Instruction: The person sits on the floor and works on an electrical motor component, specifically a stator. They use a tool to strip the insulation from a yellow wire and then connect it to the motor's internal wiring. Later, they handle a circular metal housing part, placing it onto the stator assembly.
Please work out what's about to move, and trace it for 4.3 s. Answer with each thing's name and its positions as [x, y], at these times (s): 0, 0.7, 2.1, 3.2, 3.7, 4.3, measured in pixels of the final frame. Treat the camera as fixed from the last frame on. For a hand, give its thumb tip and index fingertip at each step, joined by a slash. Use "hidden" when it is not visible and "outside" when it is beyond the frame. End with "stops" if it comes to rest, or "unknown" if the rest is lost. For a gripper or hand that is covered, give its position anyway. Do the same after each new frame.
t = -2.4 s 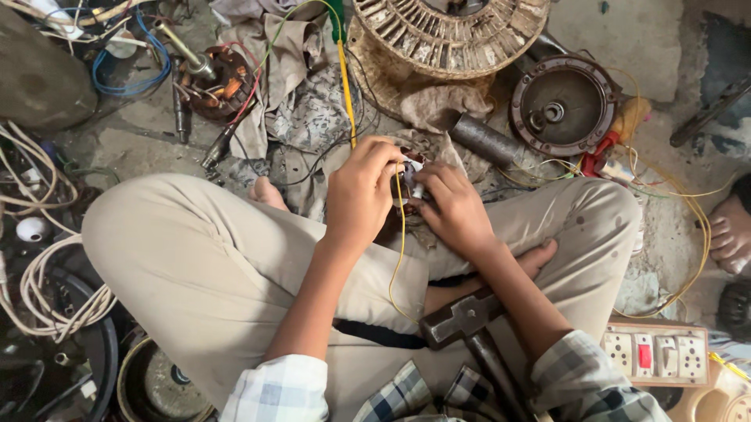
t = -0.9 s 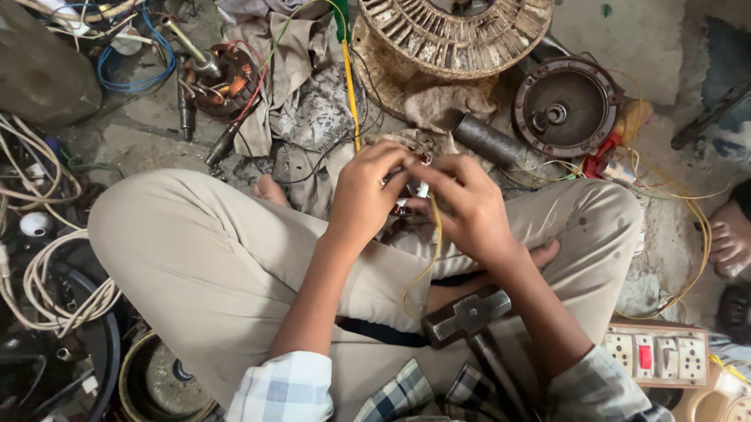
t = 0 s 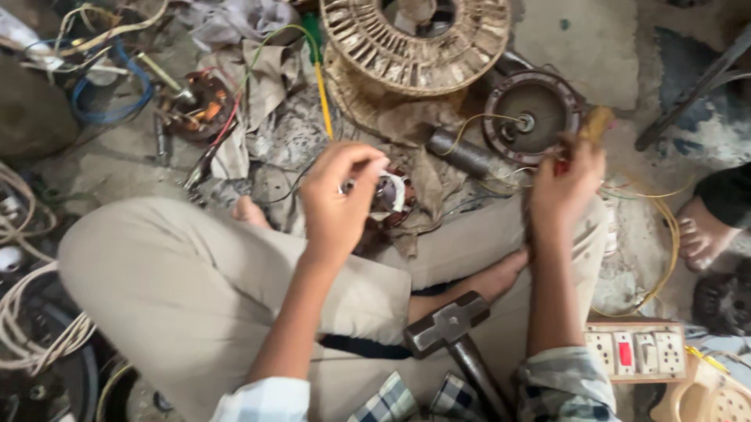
copper-wound stator with shaft: [385, 197] [385, 197] outside outside outside outside
short yellow wire: [469, 121] [470, 120] [435, 125] stops
round metal motor housing: [532, 117] [532, 117] [532, 117] [532, 117] [532, 117] [511, 111]
small ball bearing: hidden hidden hidden hidden [541, 111] [575, 124]
left hand: [378, 164]/[374, 159] [303, 157]/[310, 142] outside outside [432, 147]/[430, 151] [449, 125]/[451, 115]
right hand: [549, 159]/[562, 147] [495, 135]/[505, 128] [463, 137]/[477, 132] [461, 138]/[472, 141] [568, 104]/[546, 103] [595, 123]/[588, 112]

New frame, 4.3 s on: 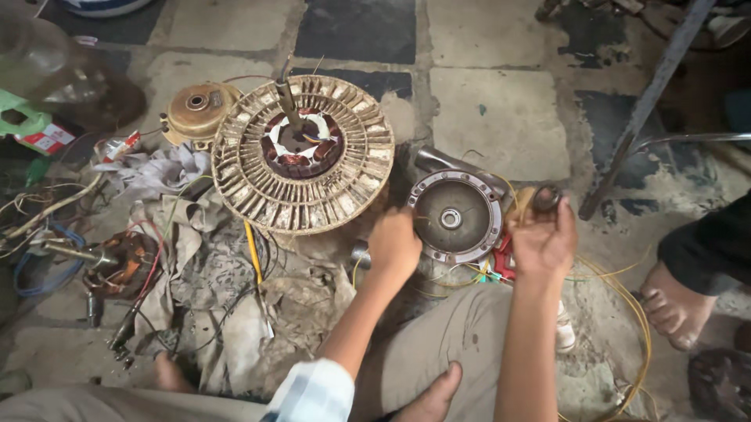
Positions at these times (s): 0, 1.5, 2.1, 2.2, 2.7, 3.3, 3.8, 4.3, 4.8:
round metal motor housing: [454, 217] [475, 201] [451, 165] [445, 161] [442, 173] [277, 282] [219, 345] [233, 365] [232, 374]
small ball bearing: [546, 199] [542, 190] [504, 251] [502, 255] [526, 236] [462, 192] [430, 208] [461, 212] [486, 213]
left hand: [408, 228]/[410, 217] [446, 224]/[424, 207] [439, 212]/[424, 202] [437, 213]/[420, 198] [437, 217]/[422, 201] [253, 298]/[240, 279] [231, 326]/[186, 321] [262, 318]/[228, 312] [275, 315]/[246, 308]
right hand: [561, 200]/[550, 190] [537, 204]/[542, 194] [510, 260]/[507, 258] [511, 264]/[506, 260] [515, 236]/[511, 232] [461, 214]/[460, 194] [429, 222]/[435, 206] [464, 220]/[467, 208] [502, 221]/[492, 215]

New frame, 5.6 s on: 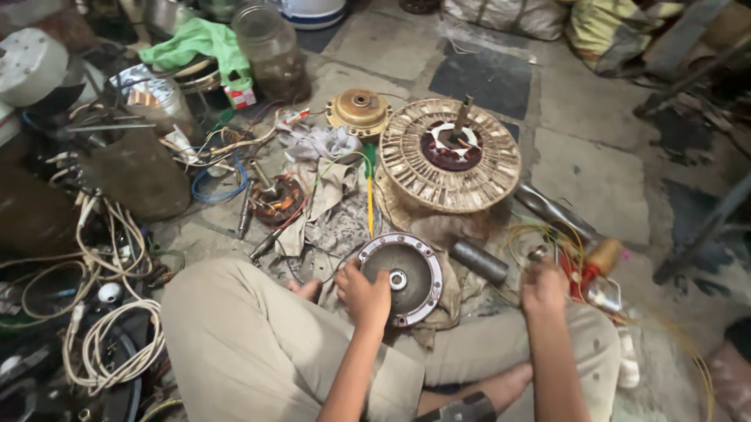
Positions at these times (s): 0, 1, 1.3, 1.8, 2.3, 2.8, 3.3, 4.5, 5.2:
small ball bearing: [540, 254] [535, 250] [541, 234] [533, 231] [530, 233] [505, 248] [483, 260] [526, 256] [515, 250]
left hand: [386, 272]/[356, 259] [376, 261]/[355, 250] [372, 255]/[355, 249] [378, 257]/[361, 251] [377, 257]/[359, 249] [377, 258]/[361, 251] [380, 260]/[361, 251] stops
right hand: [540, 261]/[543, 254] [550, 245]/[541, 245] [537, 241]/[538, 229] [539, 238]/[537, 229] [546, 237]/[534, 229] [491, 245]/[488, 259] [465, 267]/[481, 251] [515, 263]/[524, 245] [527, 255]/[523, 253]

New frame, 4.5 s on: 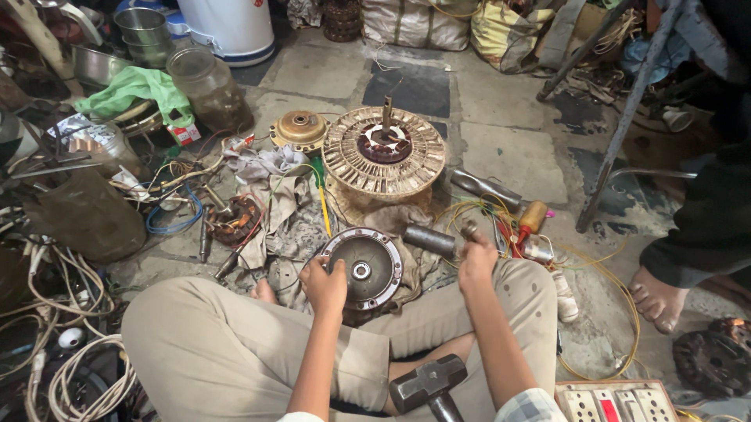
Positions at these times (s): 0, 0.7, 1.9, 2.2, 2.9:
right hand: [463, 241]/[468, 224] [471, 231]/[468, 230] [457, 232]/[469, 238] [453, 231]/[461, 238] [464, 241]/[463, 230]

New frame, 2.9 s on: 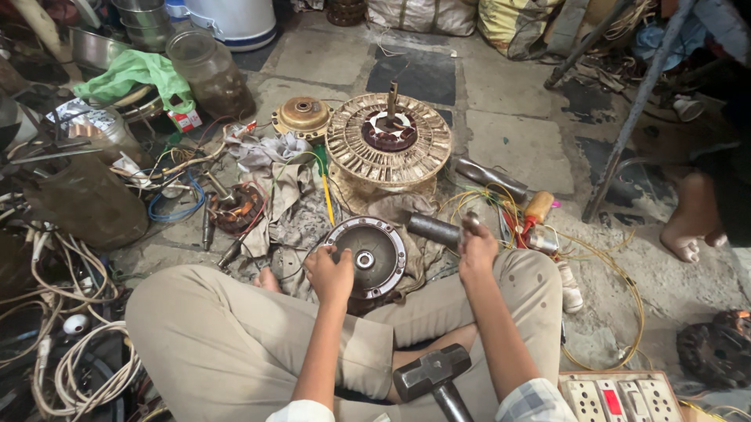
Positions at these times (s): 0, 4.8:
left hand: [348, 252]/[333, 249] [368, 271]/[348, 257]
right hand: [467, 231]/[467, 219] outside

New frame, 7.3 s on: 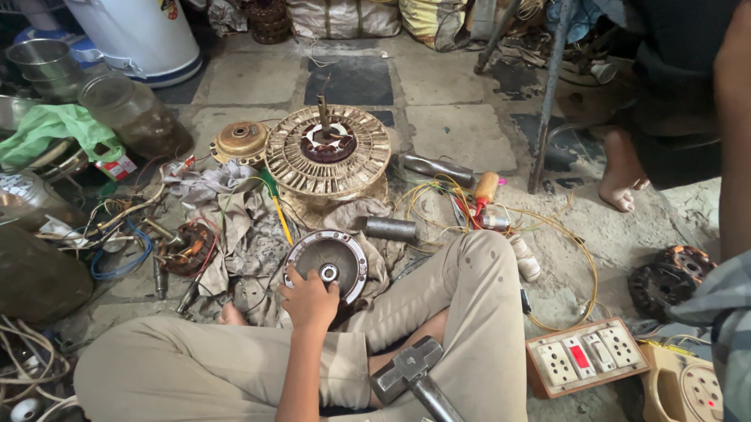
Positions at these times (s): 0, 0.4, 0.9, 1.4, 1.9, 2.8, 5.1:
left hand: [335, 285]/[313, 274] [335, 285]/[312, 274] [334, 285]/[312, 272] [335, 286]/[313, 273] [335, 286]/[313, 274] [336, 288]/[313, 276] [349, 298]/[339, 283]

